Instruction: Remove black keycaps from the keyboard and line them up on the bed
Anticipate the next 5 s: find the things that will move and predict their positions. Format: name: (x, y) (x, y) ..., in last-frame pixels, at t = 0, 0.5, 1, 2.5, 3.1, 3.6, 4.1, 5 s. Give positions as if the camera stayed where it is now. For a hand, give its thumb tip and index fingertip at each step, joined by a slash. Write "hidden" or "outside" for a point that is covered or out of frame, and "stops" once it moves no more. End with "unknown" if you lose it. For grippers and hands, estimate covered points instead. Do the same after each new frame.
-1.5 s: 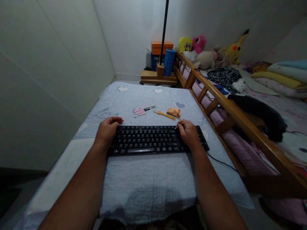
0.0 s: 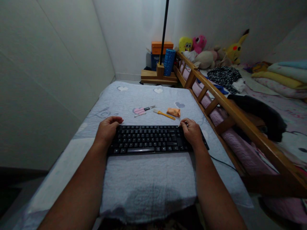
small white cotton swab: (181, 125) (184, 124) (184, 126) (184, 124) (188, 126) (184, 126) stops
right hand: (182, 123)/(180, 126) (185, 122)/(183, 125) (186, 124)/(184, 127) (187, 123)/(184, 125) (190, 124)/(188, 126) (186, 124)/(184, 127) stops

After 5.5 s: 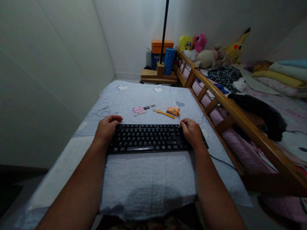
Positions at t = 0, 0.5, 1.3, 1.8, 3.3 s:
left hand: (119, 124)/(122, 120) (119, 124)/(122, 120) (119, 124)/(122, 120) (119, 124)/(122, 119) (102, 117)/(107, 110)
right hand: (182, 123)/(180, 125) (182, 122)/(179, 124) (179, 123)/(176, 124) (179, 123)/(177, 126) (197, 117)/(192, 117)

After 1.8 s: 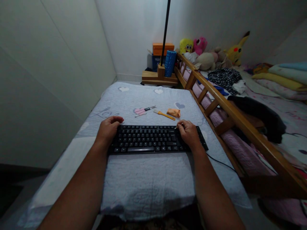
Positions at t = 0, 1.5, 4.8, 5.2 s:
left hand: (120, 125)/(123, 120) (104, 118)/(108, 111) (90, 166)/(84, 152) (89, 167)/(84, 155)
right hand: (179, 125)/(177, 127) (197, 119)/(192, 119) (170, 111)/(170, 110) (171, 110)/(172, 110)

